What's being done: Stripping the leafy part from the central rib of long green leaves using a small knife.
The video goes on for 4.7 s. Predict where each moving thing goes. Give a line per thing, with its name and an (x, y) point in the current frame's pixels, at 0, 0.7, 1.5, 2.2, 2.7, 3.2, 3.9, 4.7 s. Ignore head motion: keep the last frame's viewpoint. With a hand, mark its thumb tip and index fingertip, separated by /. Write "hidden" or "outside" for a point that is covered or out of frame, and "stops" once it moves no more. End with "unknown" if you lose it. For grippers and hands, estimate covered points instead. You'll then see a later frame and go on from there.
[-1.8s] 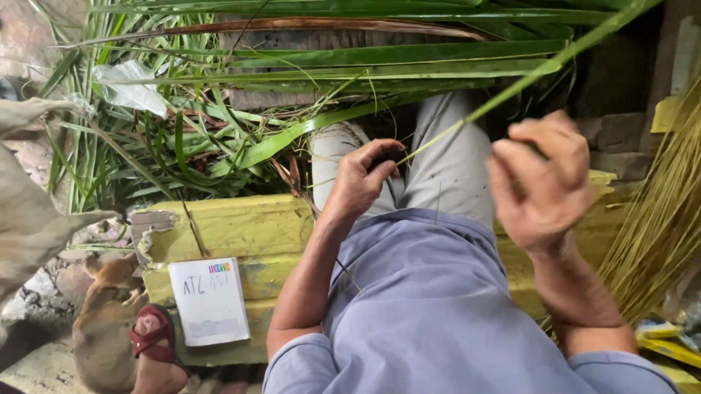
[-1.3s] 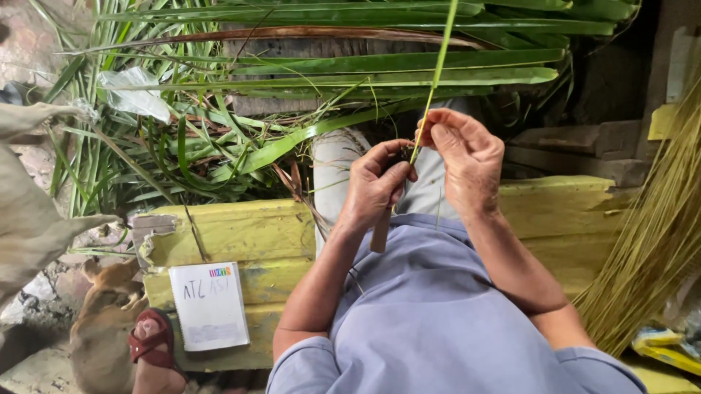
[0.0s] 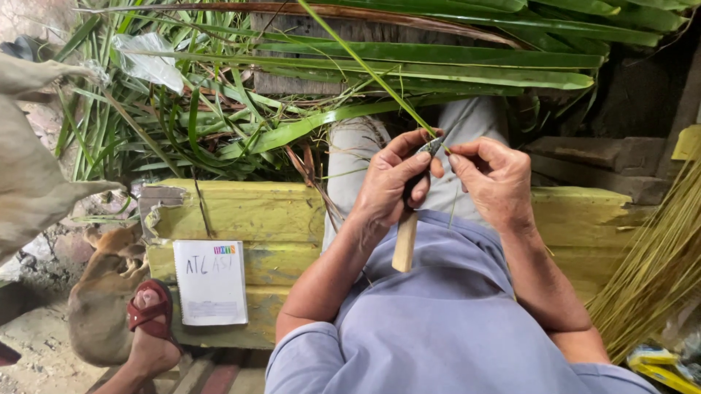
small knife with wooden handle: (412, 206) (412, 207) (306, 156) (411, 212) (371, 186) (313, 160) (412, 212) (355, 165)
thin yellow-green leaf rib: (367, 68) (362, 67) (351, 120) (344, 76) (340, 89) (344, 118) (349, 80) (362, 108)
left hand: (425, 154)/(431, 133) (426, 154)/(428, 135) (284, 96)/(279, 79) (427, 166)/(429, 144) (369, 132)/(370, 108) (292, 100)/(286, 79) (423, 165)/(425, 146) (345, 113)/(341, 94)
right hand: (453, 160)/(454, 152) (454, 162)/(452, 157) (494, 198)/(490, 192) (450, 168)/(453, 161) (453, 183)/(455, 174) (490, 203)/(486, 193) (454, 169)/(453, 161) (516, 217)/(509, 208)

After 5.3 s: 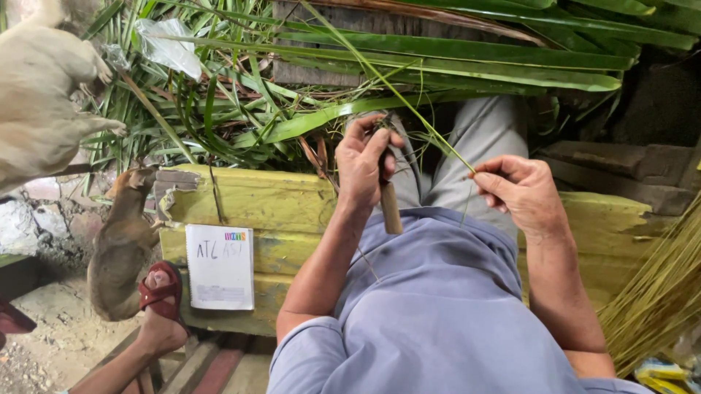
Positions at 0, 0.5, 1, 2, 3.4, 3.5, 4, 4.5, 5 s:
small knife with wooden handle: (386, 181) (399, 193) (399, 192) (336, 153) (376, 178) (402, 202) (413, 201) (384, 179) (347, 153)
thin yellow-green leaf rib: (378, 74) (376, 83) (375, 87) (383, 118) (367, 90) (369, 81) (375, 81) (383, 101) (396, 122)
left hand: (385, 132)/(383, 117) (416, 148)/(419, 134) (414, 143)/(417, 122) (324, 94)/(320, 78) (377, 119)/(376, 101) (417, 148)/(419, 126) (428, 154)/(432, 135) (388, 124)/(391, 102) (335, 96)/(335, 79)
right hand: (478, 176)/(478, 170) (472, 174)/(473, 169) (470, 177)/(471, 171) (517, 209)/(512, 199) (474, 170)/(472, 168) (473, 166)/(469, 164) (469, 168)/(465, 164) (484, 187)/(479, 180) (529, 209)/(520, 202)

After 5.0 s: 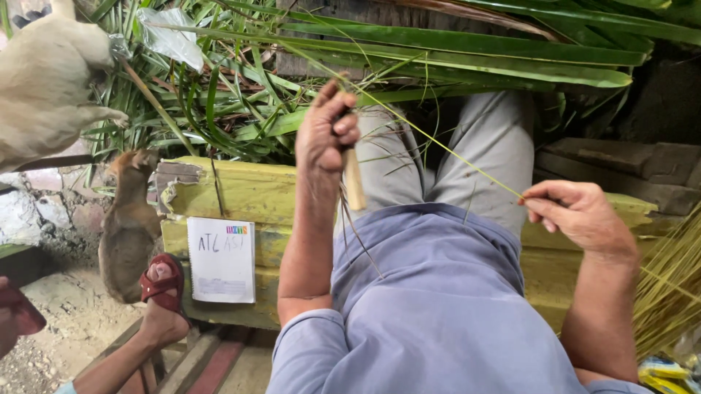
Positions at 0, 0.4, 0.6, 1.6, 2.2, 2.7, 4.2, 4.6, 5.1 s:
small knife with wooden handle: (349, 148) (386, 179) (408, 191) (405, 187) (356, 155) (405, 183) (397, 186) (394, 181) (358, 163)
thin yellow-green leaf rib: (400, 117) (411, 80) (379, 81) (384, 95) (410, 133) (400, 108) (430, 141) stops
left hand: (339, 90)/(338, 73) (387, 123)/(387, 106) (417, 140)/(418, 120) (412, 139)/(411, 121) (346, 102)/(343, 90) (404, 132)/(405, 116) (395, 135)/(397, 123) (390, 131)/(390, 117) (348, 107)/(351, 92)
right hand: (533, 206)/(523, 199) (504, 172)/(496, 169) (478, 164)/(474, 159) (475, 174)/(469, 166) (539, 224)/(530, 211) (483, 188)/(478, 181) (521, 202)/(516, 192) (519, 205)/(514, 194) (542, 217)/(535, 209)

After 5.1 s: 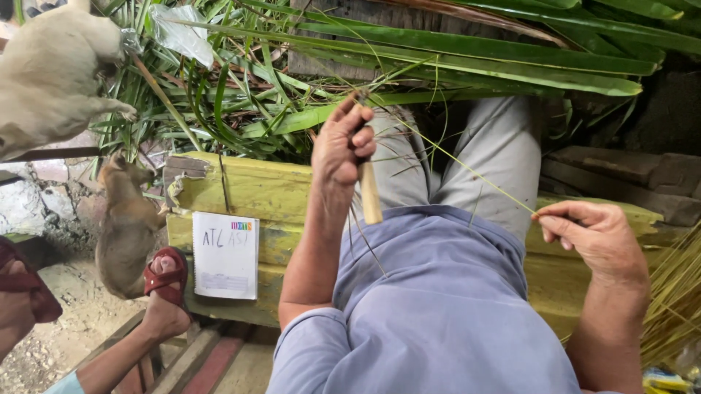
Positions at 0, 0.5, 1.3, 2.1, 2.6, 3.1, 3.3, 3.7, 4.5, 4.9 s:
small knife with wooden handle: (365, 161) (389, 170) (331, 140) (394, 179) (388, 173) (369, 164) (341, 148) (375, 173) (384, 171) (357, 153)
thin yellow-green leaf rib: (433, 143) (431, 135) (448, 155) (435, 139) (435, 141) (430, 142) (441, 153) (438, 135) (435, 142) (435, 148)
left hand: (356, 105)/(360, 90) (387, 117)/(390, 101) (310, 81)/(308, 67) (394, 126)/(397, 111) (388, 118)/(393, 104) (369, 104)/(377, 90) (327, 87)/(331, 74) (373, 112)/(380, 105) (389, 118)/(395, 104) (354, 100)/(357, 85)
right hand: (547, 222)/(539, 214) (538, 216)/(533, 205) (572, 235)/(564, 221) (546, 215)/(542, 205) (544, 224)/(542, 210) (548, 233)/(543, 217) (564, 236)/(557, 223) (547, 214)/(541, 207) (534, 225)/(529, 213) (544, 233)/(538, 221)

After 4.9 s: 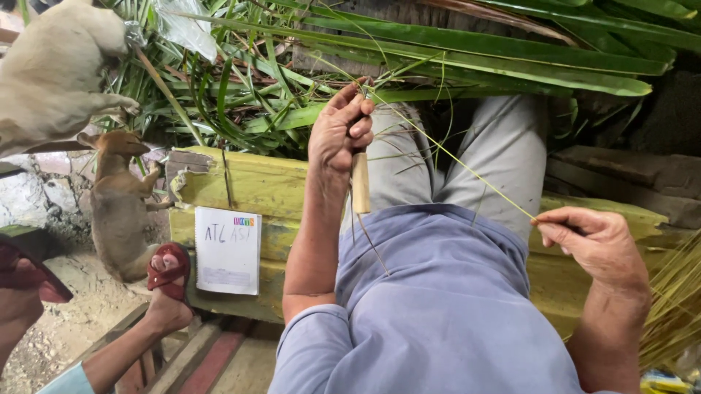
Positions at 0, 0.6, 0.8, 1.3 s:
small knife with wooden handle: (359, 151) (358, 140) (305, 125) (397, 173)
thin yellow-green leaf rib: (438, 146) (426, 147) (462, 157) (441, 136)
left hand: (357, 97)/(359, 82) (351, 92)/(348, 80) (287, 77)/(279, 69) (407, 125)/(415, 103)
right hand: (546, 232)/(541, 220) (522, 228)/(516, 217) (558, 231)/(553, 218) (530, 208)/(524, 206)

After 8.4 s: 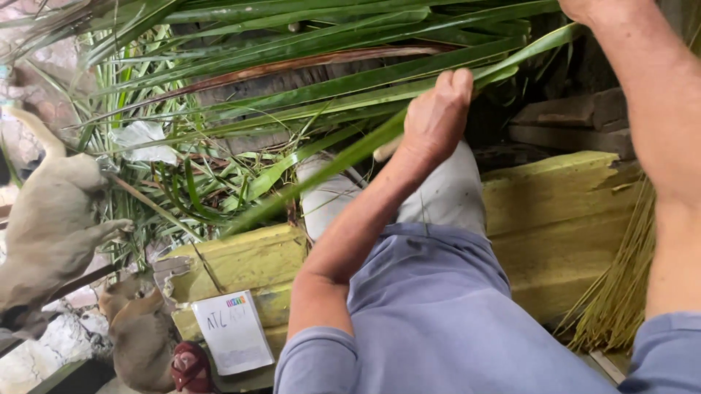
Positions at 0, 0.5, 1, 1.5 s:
small knife with wooden handle: (407, 138) (386, 166) (408, 159) (369, 176)
long green palm leaf: (400, 123) (347, 148) (406, 135) (315, 158)
left hand: (461, 91)/(458, 86) (435, 143)/(438, 140) (474, 130)/(481, 102) (422, 149)/(426, 134)

